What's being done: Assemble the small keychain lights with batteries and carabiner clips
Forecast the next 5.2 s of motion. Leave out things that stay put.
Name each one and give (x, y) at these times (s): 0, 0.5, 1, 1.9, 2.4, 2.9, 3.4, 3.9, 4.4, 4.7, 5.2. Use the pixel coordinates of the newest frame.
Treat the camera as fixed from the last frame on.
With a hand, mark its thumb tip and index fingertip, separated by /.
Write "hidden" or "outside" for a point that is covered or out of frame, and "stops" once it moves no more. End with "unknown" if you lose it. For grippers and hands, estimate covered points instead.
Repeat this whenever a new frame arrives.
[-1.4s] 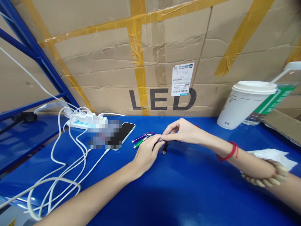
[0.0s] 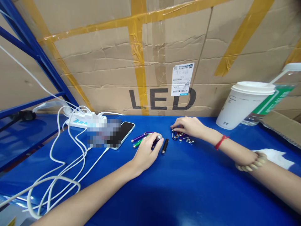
silver button battery: (172, 129) (172, 129) (160, 137) hidden hidden hidden hidden hidden hidden hidden hidden
silver button battery: (171, 127) (171, 127) (171, 127) (170, 128) (161, 133) hidden hidden hidden hidden hidden hidden
silver end cap with ring: hidden hidden hidden hidden hidden hidden hidden (191, 140) (191, 140) (188, 141) (158, 134)
left hand: (163, 138)/(163, 143) (163, 139)/(164, 144) (163, 139)/(164, 143) (162, 138)/(162, 142) (161, 138)/(163, 138) (161, 137)/(162, 134) (161, 137)/(162, 137) (161, 137)/(162, 139) (161, 137)/(162, 139) (160, 137)/(161, 139) (159, 136)/(160, 143)
right hand: (174, 128)/(172, 128) (174, 127)/(173, 129) (163, 140)/(163, 140) (173, 130)/(170, 131) (163, 132)/(163, 132) (171, 125)/(166, 125) (176, 141)/(170, 133) (187, 133)/(183, 125) (193, 135)/(190, 132) (193, 146)/(190, 142) (159, 134)/(157, 134)

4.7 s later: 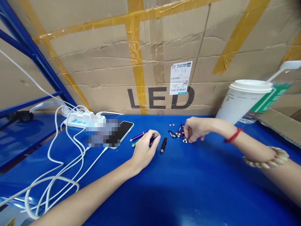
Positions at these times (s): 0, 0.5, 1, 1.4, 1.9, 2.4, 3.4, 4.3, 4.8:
silver end cap with ring: (186, 140) (156, 133) (154, 132) (159, 135) (159, 136) (156, 134) (160, 135) (158, 135) (158, 134)
left hand: (159, 136)/(160, 138) (157, 135)/(158, 142) (155, 134)/(157, 132) (157, 136)/(161, 140) (159, 139)/(159, 139) (156, 136)/(159, 134) (157, 138)/(159, 139) (157, 138)/(157, 139) (158, 137)/(158, 134)
right hand: (191, 144)/(189, 140) (157, 133)/(156, 133) (155, 131)/(154, 135) (161, 136)/(161, 137) (158, 138)/(162, 140) (156, 134)/(160, 136) (160, 137)/(162, 137) (156, 136)/(160, 139) (166, 130)/(165, 128)

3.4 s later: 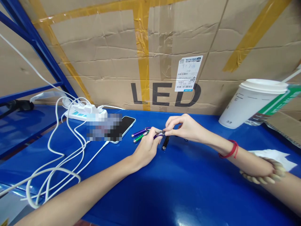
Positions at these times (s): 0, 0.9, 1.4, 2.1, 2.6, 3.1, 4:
purple keychain light body: (158, 135) (156, 134) (155, 134) (154, 131) (152, 135) (149, 132) (152, 131)
silver end cap with ring: (163, 132) (161, 132) (161, 131) (156, 127) (153, 128) (148, 125) (154, 127)
purple carabiner clip: hidden hidden (182, 133) (182, 131) (166, 128) (159, 133) (163, 122)
left hand: (160, 135)/(162, 136) (160, 135)/(160, 136) (161, 134)/(162, 131) (156, 129)/(159, 133) (161, 132)/(157, 136) (156, 128)/(153, 133) (156, 129)/(156, 132)
right hand: (164, 134)/(165, 134) (160, 133)/(163, 136) (170, 127)/(168, 125) (188, 136)/(187, 134) (168, 136)/(162, 128) (160, 137)/(153, 131) (166, 125)/(162, 125)

